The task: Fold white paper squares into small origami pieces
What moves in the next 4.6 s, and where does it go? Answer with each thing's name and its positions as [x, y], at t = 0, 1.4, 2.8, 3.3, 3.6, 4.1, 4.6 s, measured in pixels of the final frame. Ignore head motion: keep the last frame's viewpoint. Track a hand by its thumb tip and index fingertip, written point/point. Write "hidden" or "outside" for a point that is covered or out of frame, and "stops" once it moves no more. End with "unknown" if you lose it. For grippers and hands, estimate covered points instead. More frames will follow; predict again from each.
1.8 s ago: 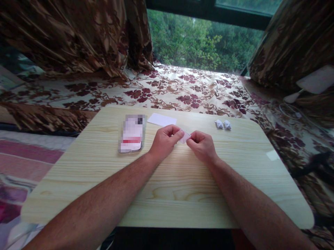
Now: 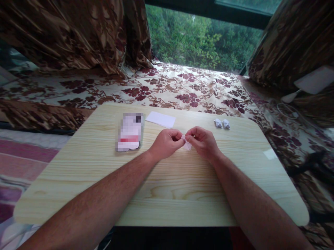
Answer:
left hand: [185, 141]/[182, 145] [185, 140]/[183, 144] [183, 134]/[182, 139] stops

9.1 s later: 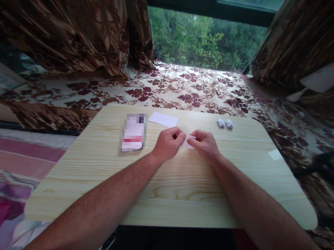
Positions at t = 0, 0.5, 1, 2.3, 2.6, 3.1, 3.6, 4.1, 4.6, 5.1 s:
small folded white paper: [187, 142] [187, 141] [188, 142] [184, 127] [186, 128] [186, 131] [184, 131] [184, 130] [185, 132] [186, 132]
left hand: [185, 135]/[182, 141] [185, 134]/[183, 140] [187, 137]/[184, 140] [183, 130]/[179, 135] [185, 131]/[180, 136] [189, 137]/[187, 138] [185, 135]/[184, 139] [185, 133]/[184, 138] [187, 133]/[185, 140] [189, 138]/[187, 139]
right hand: [188, 140]/[190, 142] [188, 140]/[190, 141] [186, 140]/[190, 144] [192, 132]/[196, 134] [189, 134]/[192, 136] [191, 134]/[192, 136] [191, 137]/[186, 137] [191, 138]/[184, 138] [191, 133]/[192, 138] [190, 135]/[192, 140]

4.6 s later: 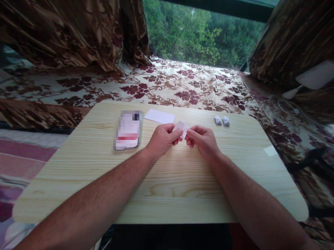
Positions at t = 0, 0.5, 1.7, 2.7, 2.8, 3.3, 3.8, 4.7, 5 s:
left hand: [183, 130]/[181, 137] [186, 135]/[183, 137] [184, 134]/[182, 138] [184, 135]/[181, 141] [184, 135]/[181, 141] [185, 138]/[184, 141] [185, 139]/[183, 142] stops

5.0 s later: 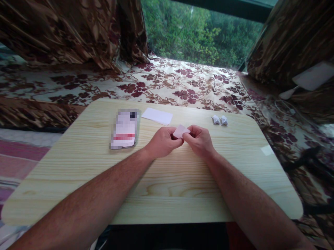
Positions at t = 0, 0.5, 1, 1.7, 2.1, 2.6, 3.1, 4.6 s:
left hand: [183, 140]/[180, 143] [183, 141]/[180, 144] [183, 139]/[181, 142] [181, 135]/[179, 138] [181, 134]/[178, 139] [181, 133]/[178, 137] [181, 130]/[176, 135] [183, 133]/[179, 138]

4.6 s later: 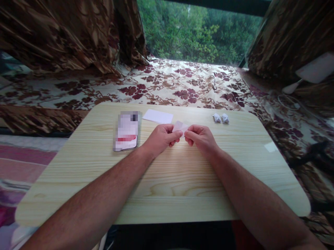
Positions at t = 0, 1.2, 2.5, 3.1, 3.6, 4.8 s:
left hand: [183, 133]/[180, 138] [185, 138]/[184, 138] [183, 137]/[181, 139] [185, 137]/[184, 140] [185, 139]/[184, 141] [180, 127]/[180, 131]

